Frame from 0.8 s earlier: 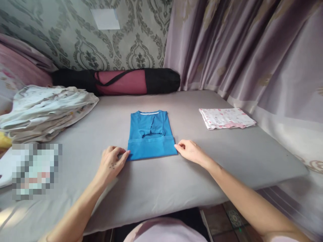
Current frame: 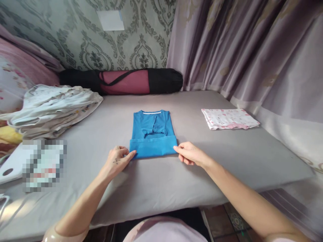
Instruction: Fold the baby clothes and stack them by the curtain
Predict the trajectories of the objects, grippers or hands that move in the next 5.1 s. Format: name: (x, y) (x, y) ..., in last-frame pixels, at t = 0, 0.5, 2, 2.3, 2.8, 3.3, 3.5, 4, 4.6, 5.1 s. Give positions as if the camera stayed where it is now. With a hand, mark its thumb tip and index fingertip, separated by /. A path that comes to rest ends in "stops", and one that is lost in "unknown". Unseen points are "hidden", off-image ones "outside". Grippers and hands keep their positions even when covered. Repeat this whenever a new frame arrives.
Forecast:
blue baby shirt: (153, 134) (153, 133) (154, 138) (155, 144) (155, 136) (154, 136) stops
left hand: (136, 152)/(128, 161) (144, 153)/(146, 143) (127, 158)/(140, 148) (131, 158)/(134, 157) (136, 128)/(138, 130) (133, 129)/(133, 129) (133, 129)/(133, 129) (148, 134)/(150, 127) (149, 134)/(141, 126) (151, 133)/(146, 125)
right hand: (172, 147)/(178, 155) (167, 150)/(163, 140) (189, 155)/(170, 149) (182, 158)/(174, 155) (171, 125)/(172, 128) (173, 127)/(174, 130) (173, 126)/(174, 130) (150, 136)/(149, 128) (156, 132)/(162, 123) (163, 128)/(164, 119)

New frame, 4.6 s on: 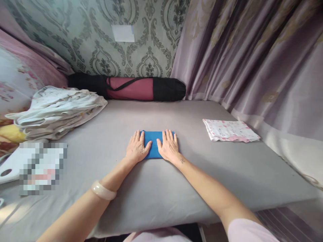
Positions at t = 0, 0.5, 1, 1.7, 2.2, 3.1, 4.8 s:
left hand: (151, 142)/(143, 132) (153, 141)/(148, 132) (141, 144)/(140, 135) (129, 141)/(132, 135) (128, 137)/(130, 134) (143, 142)/(144, 137) unknown
right hand: (158, 139)/(164, 131) (165, 136)/(166, 128) (161, 137)/(163, 128) (144, 142)/(145, 132) (131, 139)/(135, 129) (163, 136)/(163, 130) (186, 133)/(177, 130)

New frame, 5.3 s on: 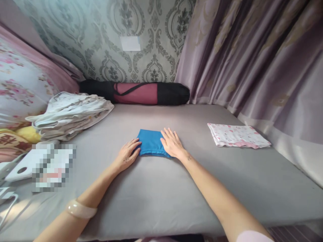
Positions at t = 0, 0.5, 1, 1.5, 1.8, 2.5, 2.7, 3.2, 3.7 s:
blue baby shirt: (154, 143) (154, 143) (154, 143) (154, 143) (156, 144) (158, 144) (163, 143) (228, 141) (242, 135)
left hand: (140, 150)/(142, 144) (135, 150)/(138, 145) (131, 149)/(135, 143) (132, 146)/(134, 143) (136, 142)/(135, 143) (145, 139)/(141, 140) (150, 135)/(146, 133) (207, 130)/(204, 126) unknown
right hand: (162, 140)/(162, 132) (149, 136)/(151, 129) (142, 136)/(145, 128) (141, 136)/(141, 130) (176, 134)/(173, 137) (170, 142)/(173, 145) (175, 142)/(176, 144) (244, 146)/(242, 142) (266, 133)/(263, 130)

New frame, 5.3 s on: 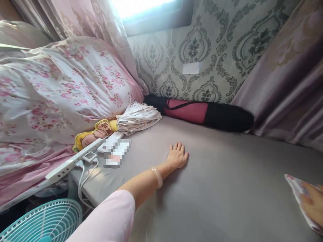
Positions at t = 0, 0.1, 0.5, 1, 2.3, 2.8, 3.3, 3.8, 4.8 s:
white printed baby top: hidden hidden hidden (137, 109) (201, 158) (206, 165) (211, 171) (198, 185) (197, 183)
left hand: (188, 152)/(184, 145) (188, 152)/(183, 145) (180, 146)/(180, 145) (133, 110)/(132, 111) (219, 144)/(214, 144) (184, 170)/(187, 158) (178, 148)/(177, 148) (179, 170)/(175, 170) (177, 168)/(174, 167)

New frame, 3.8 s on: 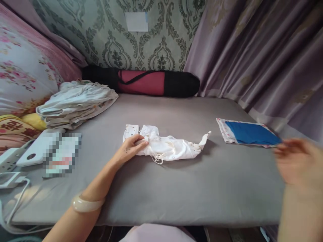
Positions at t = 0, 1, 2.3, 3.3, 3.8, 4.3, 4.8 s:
white printed baby top: (167, 147) (164, 144) (179, 145) (147, 152) (143, 140) (154, 213) (158, 181)
left hand: (147, 142)/(145, 143) (144, 141)/(142, 141) (140, 112)/(134, 110) (86, 99)/(100, 94) (73, 95)/(97, 87) unknown
right hand: (267, 133)/(258, 134) (180, 134)/(178, 137) (271, 104)/(241, 103) (221, 109)/(209, 103) (241, 98)/(227, 88) (208, 152)/(200, 148) (179, 144)/(180, 146)

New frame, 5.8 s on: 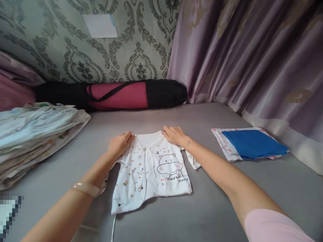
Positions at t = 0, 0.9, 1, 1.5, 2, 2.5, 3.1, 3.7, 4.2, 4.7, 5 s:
white printed baby top: (150, 168) (154, 164) (153, 163) (154, 164) (154, 164) (154, 164) (150, 164) (155, 163) stops
left hand: (134, 136)/(131, 138) (174, 143)/(173, 137) (175, 145)/(172, 136) (179, 149)/(174, 136) (178, 148)/(174, 136) (179, 148)/(174, 136) (94, 180)/(86, 183) (61, 175)/(75, 169) (81, 159)/(75, 161) (73, 157)/(73, 158) (70, 151)/(74, 156)
right hand: (163, 132)/(165, 131) (200, 149)/(201, 149) (203, 141)/(201, 140) (205, 141)/(202, 137) (176, 144)/(175, 135) (197, 145)/(200, 136) (142, 141)/(136, 140) (118, 152)/(123, 140) (122, 154)/(120, 141) (122, 153)/(126, 139) (122, 153)/(126, 139)

